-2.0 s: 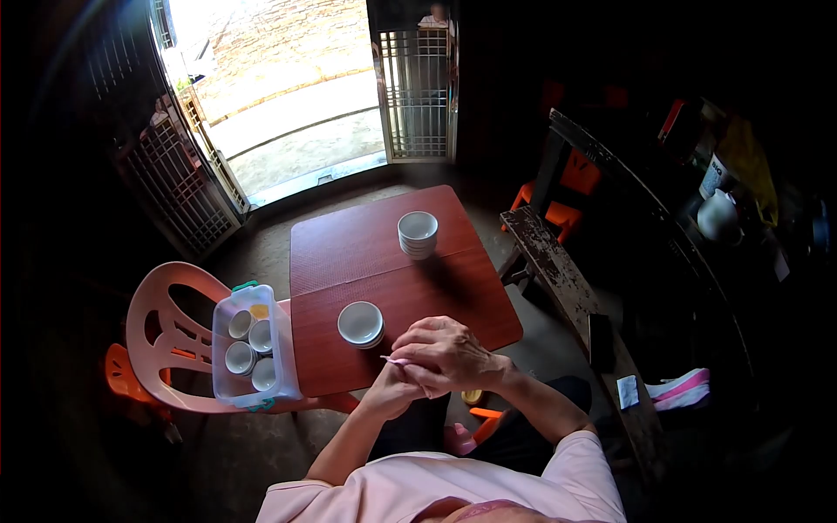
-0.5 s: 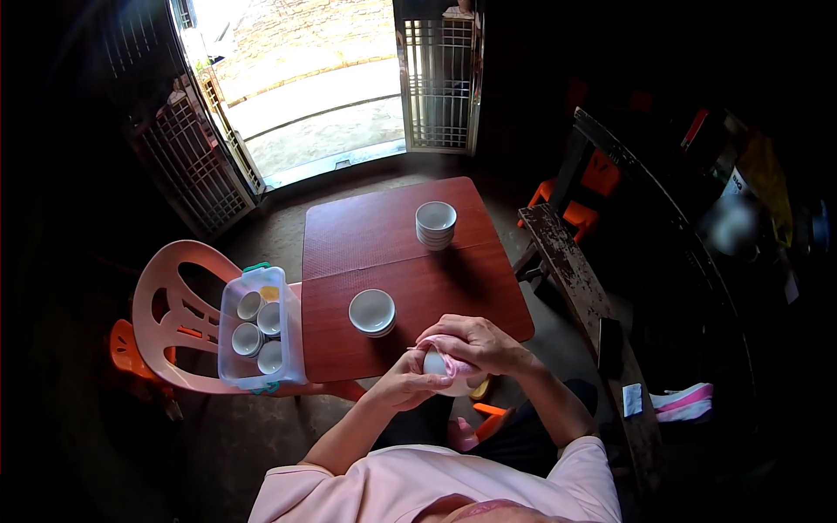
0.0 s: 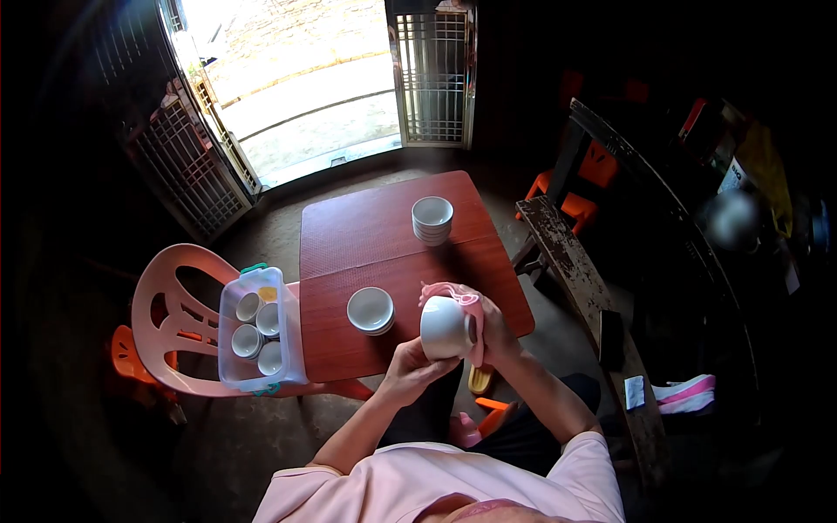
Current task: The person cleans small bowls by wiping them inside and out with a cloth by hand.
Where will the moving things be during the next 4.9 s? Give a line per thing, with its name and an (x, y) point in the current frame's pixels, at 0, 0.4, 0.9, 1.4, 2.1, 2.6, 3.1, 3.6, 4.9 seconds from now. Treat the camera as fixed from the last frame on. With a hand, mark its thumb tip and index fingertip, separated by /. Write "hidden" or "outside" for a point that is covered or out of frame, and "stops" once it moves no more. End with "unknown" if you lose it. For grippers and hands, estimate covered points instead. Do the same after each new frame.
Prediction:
small white bowl: (445, 328) (443, 333) (441, 339) hidden hidden hidden (437, 341) (443, 323) (418, 299)
pink cloth: (464, 307) (436, 344) (451, 321) (426, 329) (433, 327) (442, 334) (444, 323) (464, 302) (433, 322)
left hand: (451, 362)/(456, 344) (446, 374)/(449, 359) (442, 372)/(447, 362) (443, 358)/(442, 347) (444, 359)/(446, 345) (448, 376)/(450, 367) (439, 356)/(447, 340) (433, 337)/(444, 320) (418, 305)/(415, 282)
right hand: (470, 289)/(437, 287) (429, 339)/(417, 313) (454, 308)/(426, 300) (422, 358)/(406, 340) (417, 360)/(404, 341) (437, 337)/(428, 331) (440, 306)/(422, 304) (462, 287)/(437, 291) (431, 326)/(421, 320)

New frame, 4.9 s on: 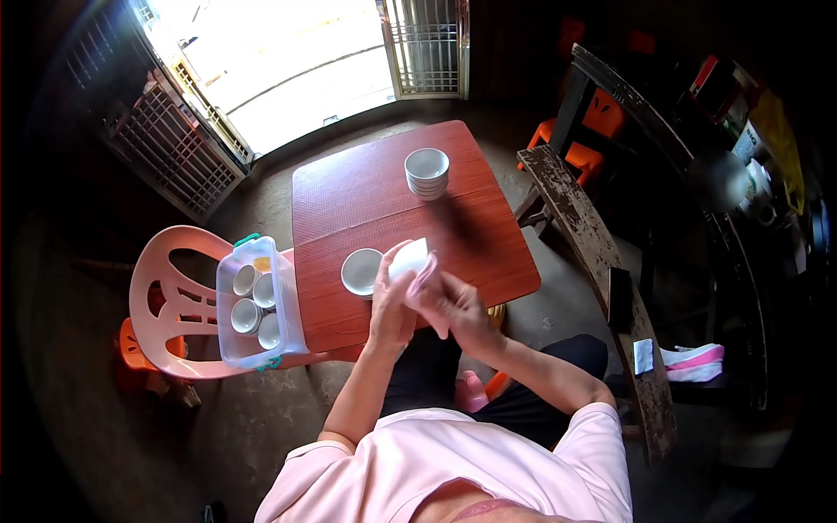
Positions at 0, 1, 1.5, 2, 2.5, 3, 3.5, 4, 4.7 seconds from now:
small white bowl: (409, 263) (400, 281) (404, 280) (399, 284) (396, 293) (401, 290) (394, 291) (395, 281) (401, 281)
pink cloth: (426, 289) (420, 297) (406, 320) (401, 330) (401, 330) (401, 334) (399, 333) (406, 315) (404, 316)
left hand: (410, 270)/(407, 243) (387, 275)/(400, 249) (389, 275)/(401, 248) (376, 269)/(401, 248) (376, 270)/(399, 266) (379, 267)/(406, 258) (376, 271)/(394, 251) (377, 266)/(395, 246) (386, 273)/(400, 251)
right hand: (424, 294)/(414, 286) (412, 317)/(404, 305) (404, 337)/(396, 313) (402, 339)/(398, 319) (397, 334)/(393, 313) (403, 332)/(394, 319) (398, 331)/(388, 316) (404, 325)/(397, 307) (402, 340)/(401, 315)

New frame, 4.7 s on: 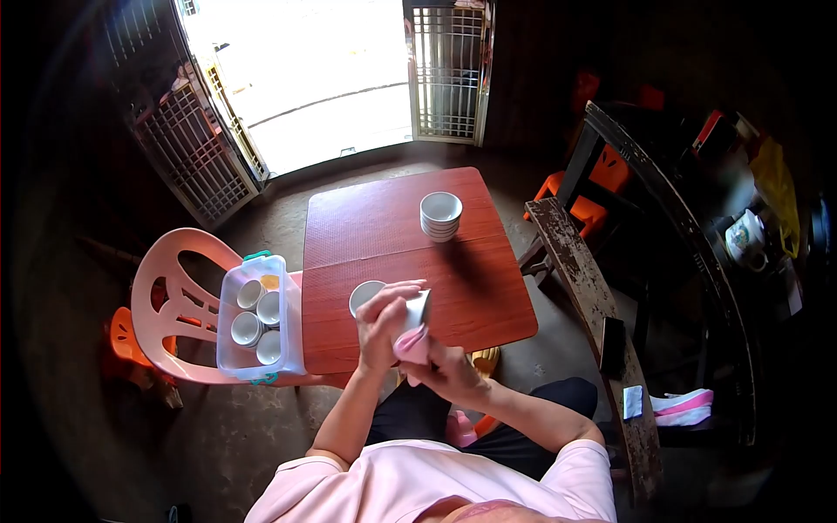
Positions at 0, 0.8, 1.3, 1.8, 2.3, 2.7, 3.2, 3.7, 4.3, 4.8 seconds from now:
pink cloth: (412, 345) (436, 324) (419, 329) (420, 334) (414, 347) (429, 333) (434, 336) (413, 353) (435, 330) (417, 333)
right hand: (408, 368)/(409, 344) (448, 317)/(422, 327) (410, 354)/(407, 335) (409, 355)/(409, 337) (409, 363)/(411, 344) (414, 353)/(415, 338) (415, 357)/(417, 344) (407, 359)/(404, 346) (421, 351)/(420, 339) (409, 352)/(393, 329)

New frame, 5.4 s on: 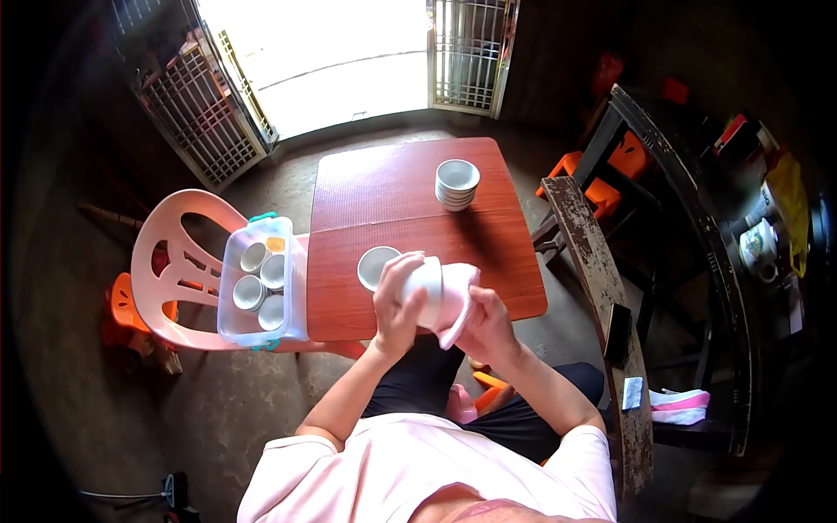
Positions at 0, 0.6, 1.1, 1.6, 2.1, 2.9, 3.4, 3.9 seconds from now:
small white bowl: (424, 292) (430, 278) (428, 279) (416, 292) (425, 291) (428, 302) (436, 293) (444, 290)
pink cloth: (455, 299) (433, 311) (426, 319) (420, 328) (414, 334) (441, 286) (457, 278) (457, 289)
left hand: (424, 288)/(421, 260) (421, 274)/(432, 256) (411, 264)/(431, 252) (406, 262)/(426, 255) (409, 270)/(429, 255) (443, 315)/(436, 268) (446, 317)/(437, 269) (457, 319)/(444, 263)
right hand: (470, 292)/(442, 299) (426, 330)/(423, 311) (421, 331)/(421, 313) (423, 334)/(412, 312) (418, 335)/(413, 320) (449, 297)/(446, 268) (448, 298)/(455, 271) (462, 292)/(456, 279)

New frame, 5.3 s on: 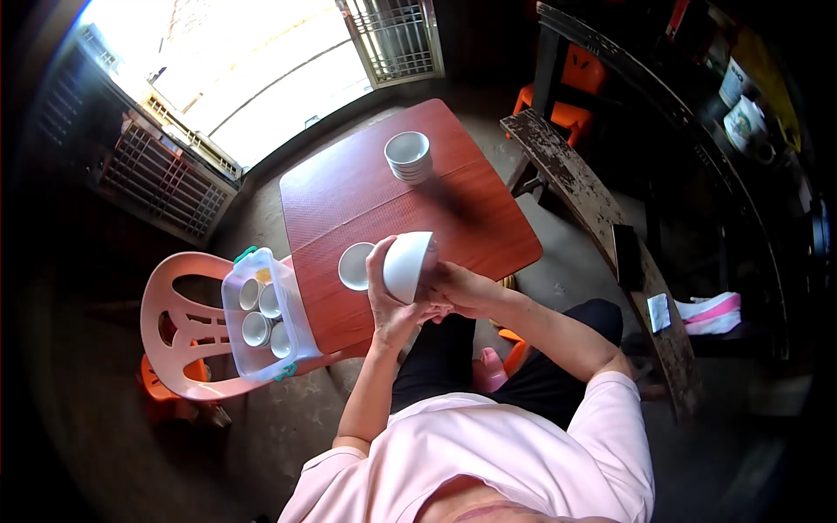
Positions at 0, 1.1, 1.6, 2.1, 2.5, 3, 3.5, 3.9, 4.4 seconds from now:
small white bowl: (408, 267) (412, 262) (417, 270) (395, 259) (388, 257) (392, 269) (387, 266) (387, 261) (397, 268)
pink cloth: (434, 294) (427, 245) (422, 261) (418, 276) (403, 300) (406, 286) (406, 285) (405, 278) (408, 309)
left hand: (431, 294)/(394, 239) (424, 273)/(396, 242) (428, 273)/(425, 248) (405, 260)/(396, 236) (388, 256)/(382, 233) (397, 258)/(404, 243) (391, 260)/(385, 238) (368, 253)/(380, 232) (378, 255)/(393, 242)
right hand: (417, 286)/(409, 269) (420, 272)/(427, 239) (421, 296)/(409, 283) (419, 290)/(400, 271) (410, 303)/(395, 280) (402, 313)/(393, 290) (406, 321)/(397, 297) (406, 297)/(393, 274) (406, 316)/(396, 295)

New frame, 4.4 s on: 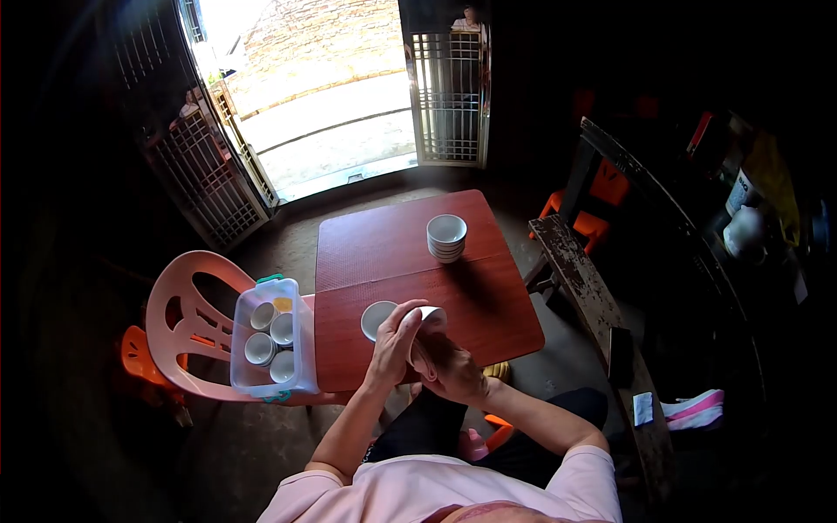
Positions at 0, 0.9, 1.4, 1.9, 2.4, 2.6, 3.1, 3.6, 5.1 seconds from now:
small white bowl: (428, 326) (425, 320) (436, 322) (422, 319) (441, 347) (448, 357) (454, 358) (468, 359) (455, 364)
pink cloth: (425, 363) (454, 345) (475, 315) (486, 288) (439, 325) (443, 324) (453, 325) (458, 331) (464, 335)
left hand: (416, 310)/(428, 304) (403, 308)/(428, 302) (419, 342)/(409, 283) (414, 336)/(418, 312) (457, 372)/(459, 357) (458, 379)/(462, 362) (459, 380)/(463, 367) (462, 392)/(471, 377) (455, 389)/(463, 372)
right hand: (421, 370)/(418, 349) (440, 361)/(438, 349) (464, 332)/(458, 321) (485, 316)/(480, 307) (437, 348)/(435, 333) (448, 333)/(442, 330) (452, 323)/(444, 332) (457, 313)/(466, 335) (462, 314)/(459, 334)

